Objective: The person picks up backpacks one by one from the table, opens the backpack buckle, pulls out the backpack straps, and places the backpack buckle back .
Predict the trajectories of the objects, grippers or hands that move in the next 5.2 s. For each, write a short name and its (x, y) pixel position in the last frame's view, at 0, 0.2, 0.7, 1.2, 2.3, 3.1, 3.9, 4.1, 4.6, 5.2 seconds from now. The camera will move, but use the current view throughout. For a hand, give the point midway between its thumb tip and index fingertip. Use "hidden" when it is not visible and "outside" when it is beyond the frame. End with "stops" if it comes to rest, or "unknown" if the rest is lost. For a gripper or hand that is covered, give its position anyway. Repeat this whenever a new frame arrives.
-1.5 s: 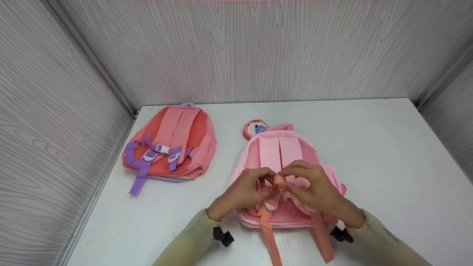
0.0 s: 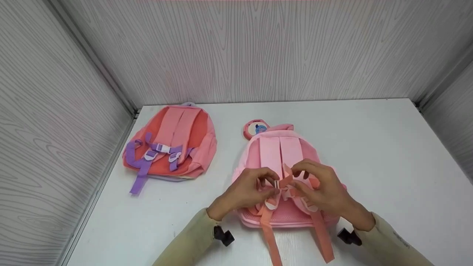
left hand: (275, 184) (275, 184) (276, 184) (276, 185) (278, 185) (283, 187) (290, 184) (292, 185) (296, 183) (301, 183)
right hand: (286, 176) (289, 176) (295, 177) (300, 175) (316, 175) (323, 175) (327, 175) stops

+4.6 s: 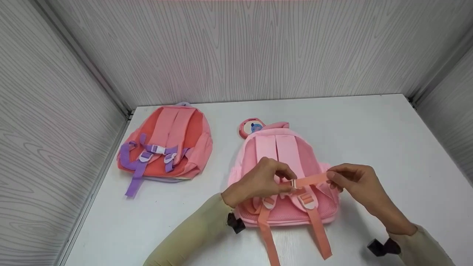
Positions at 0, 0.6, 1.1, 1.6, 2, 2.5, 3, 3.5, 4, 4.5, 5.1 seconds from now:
left hand: (293, 181) (298, 181) (302, 180) (305, 179) (308, 179) (314, 179) (319, 180) (322, 182) (321, 184) (302, 176) (265, 167)
right hand: (323, 171) (325, 172) (324, 172) (325, 172) (325, 173) (327, 173) (327, 174) (327, 178) (329, 178) (334, 175) (335, 175)

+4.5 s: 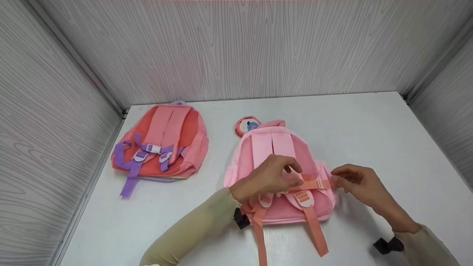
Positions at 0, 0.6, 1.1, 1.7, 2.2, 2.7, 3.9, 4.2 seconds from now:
light pink backpack with orange straps: (279, 174) (278, 175) (278, 175) (278, 175) (278, 175) (279, 174) (311, 158) (321, 151)
left hand: (298, 174) (261, 166) (234, 164) (224, 174) (228, 186) (231, 188) (266, 171) (278, 163)
right hand: (330, 173) (331, 172) (329, 173) (327, 176) (327, 182) (327, 187) (357, 172) (367, 167)

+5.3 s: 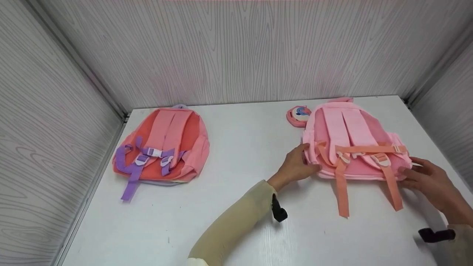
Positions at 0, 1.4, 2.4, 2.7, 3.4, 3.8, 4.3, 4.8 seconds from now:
light pink backpack with orange straps: (353, 141) (371, 133) stops
left hand: (314, 153) (336, 146) (304, 147) (276, 144) (213, 137) (170, 132) (133, 132) (112, 135)
right hand: (400, 159) (423, 150) (394, 136) (358, 140) (306, 149) (265, 149) (235, 151) (215, 147)

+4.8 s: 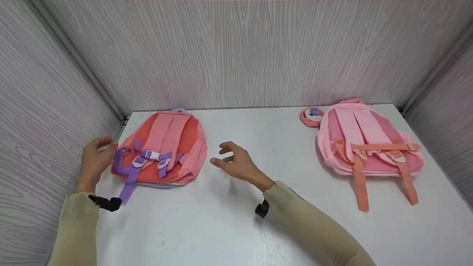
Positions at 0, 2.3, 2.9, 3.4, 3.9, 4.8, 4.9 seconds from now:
coral backpack with purple straps: (163, 148) (169, 151) (181, 155) (192, 160) (205, 163) (229, 166) (232, 166)
left hand: (111, 136) (123, 153) (137, 158) (146, 165) (159, 170) (185, 172) (188, 173)
right hand: (212, 150) (195, 161) (209, 164) (222, 167) (238, 170) (264, 174) (267, 175)

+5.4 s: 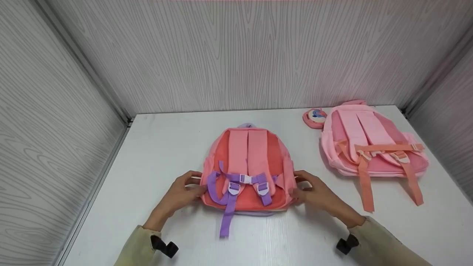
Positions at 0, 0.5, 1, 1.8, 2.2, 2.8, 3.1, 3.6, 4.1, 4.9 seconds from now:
coral backpack with purple straps: (248, 170) (261, 173) (270, 172) stops
left hand: (204, 178) (217, 183) (225, 183) (227, 175) (238, 172) (253, 176) (259, 176) (267, 177) stops
right hand: (285, 179) (300, 181) (309, 180) (308, 171) (297, 171) (282, 175) (276, 177) (271, 178) stops

